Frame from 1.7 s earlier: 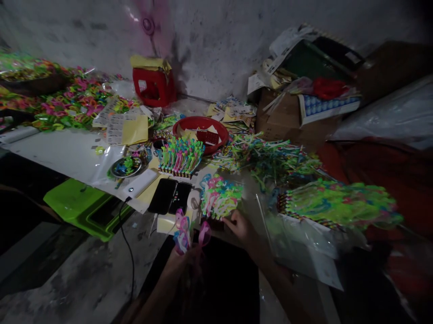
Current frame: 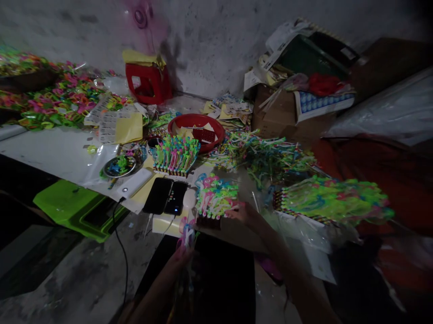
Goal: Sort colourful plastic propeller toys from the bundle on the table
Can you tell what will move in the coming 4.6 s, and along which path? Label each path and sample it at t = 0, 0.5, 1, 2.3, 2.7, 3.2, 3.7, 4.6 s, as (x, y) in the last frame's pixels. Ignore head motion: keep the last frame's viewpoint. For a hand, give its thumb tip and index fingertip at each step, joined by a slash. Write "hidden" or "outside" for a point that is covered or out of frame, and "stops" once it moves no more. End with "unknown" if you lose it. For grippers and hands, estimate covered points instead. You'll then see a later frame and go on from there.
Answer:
bunch of pink, blue and white propeller toys: (186, 237) (190, 237) (190, 236) (180, 236) (183, 234) (185, 236) (159, 232) (163, 229)
pink and white propeller toy: hidden hidden hidden hidden hidden hidden (215, 221) (204, 208)
left hand: (193, 246)/(193, 243) (199, 246)/(201, 251) (203, 248)/(199, 236) (193, 240)/(196, 244) (196, 242)/(197, 246) (197, 244)/(197, 249) (178, 238)/(180, 238) (177, 233)/(180, 235)
right hand: (228, 211)/(223, 207) (226, 211)/(221, 206) (224, 227)/(227, 235) (227, 225)/(224, 229) (224, 219)/(224, 219) (202, 254)/(200, 255) (201, 239)/(201, 238) (198, 219)/(201, 221)

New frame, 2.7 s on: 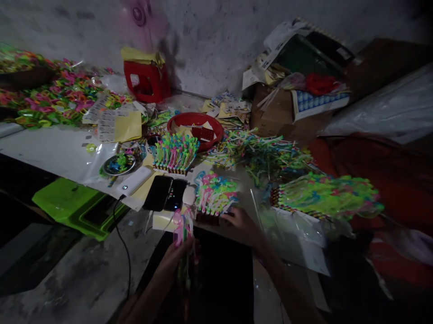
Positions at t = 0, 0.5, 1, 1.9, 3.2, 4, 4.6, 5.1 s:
bunch of pink, blue and white propeller toys: (183, 229) (185, 231) (160, 228) (163, 225) (163, 224) (166, 224) (164, 225) (168, 224)
pink and white propeller toy: hidden hidden (214, 217) (203, 205) hidden hidden hidden hidden
blue and white propeller toy: hidden hidden hidden hidden hidden hidden (228, 238) (226, 220)
left hand: (196, 237)/(197, 241) (197, 239)/(197, 244) (178, 233)/(180, 234) (178, 228)/(180, 231) (175, 227)/(180, 224) (178, 227)/(186, 223) (179, 229)/(182, 234) (164, 224)/(176, 230)
right hand: (223, 215)/(223, 215) (202, 248)/(200, 249) (200, 234)/(200, 234) (197, 215)/(201, 218) (208, 218)/(208, 221) (202, 218)/(205, 226) (209, 235)/(207, 232) (215, 222)/(212, 223)

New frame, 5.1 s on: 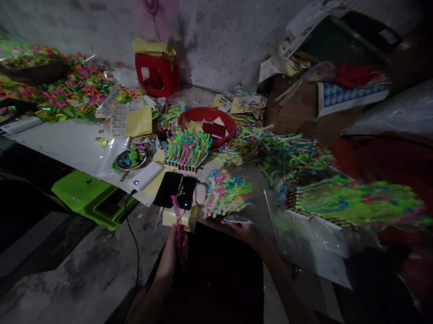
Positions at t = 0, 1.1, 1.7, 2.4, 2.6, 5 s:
bunch of pink, blue and white propeller toys: (179, 222) (185, 220) (220, 231) (237, 211) (243, 214) (245, 225)
left hand: (176, 222)/(186, 228) (187, 223)/(192, 229) (215, 241)/(213, 234) (212, 208)/(213, 206) (211, 207)/(212, 206) (207, 219)/(207, 211)

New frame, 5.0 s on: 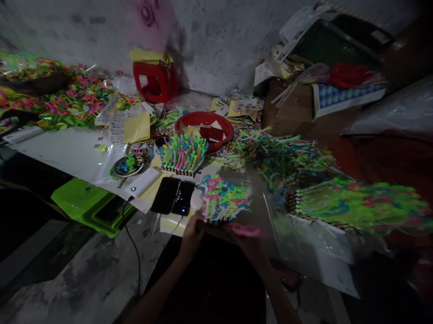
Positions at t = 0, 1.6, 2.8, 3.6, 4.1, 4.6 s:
small bunch of green and white propeller toys: hidden hidden hidden hidden (245, 139) (197, 183)
left hand: (205, 225)/(204, 218) (206, 228)/(205, 220) (217, 169)/(217, 171) (232, 160)/(231, 159) (245, 137)/(245, 139) (197, 207)/(190, 190)
right hand: (228, 229)/(226, 230) (220, 222)/(218, 224) (276, 210)/(271, 213) (235, 231)/(233, 226) (224, 226)/(224, 219) (220, 228)/(217, 223)

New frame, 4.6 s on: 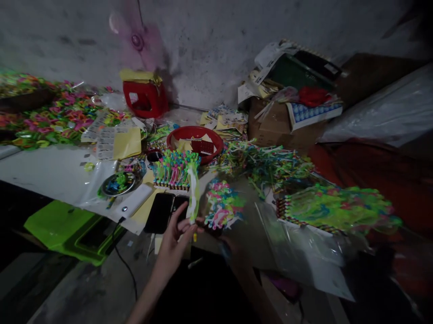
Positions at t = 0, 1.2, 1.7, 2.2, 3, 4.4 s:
small bunch of green and white propeller toys: (194, 198) (191, 254) (193, 253) (196, 255) (238, 250) (224, 220)
left hand: (195, 224)/(187, 205) (199, 263)/(193, 276) (200, 263)/(196, 275) (202, 265)/(202, 270) (219, 259)/(220, 257) (209, 247)/(218, 232)
right hand: (218, 241)/(215, 236) (214, 274)/(210, 272) (219, 274)/(213, 271) (216, 285)/(209, 285) unknown

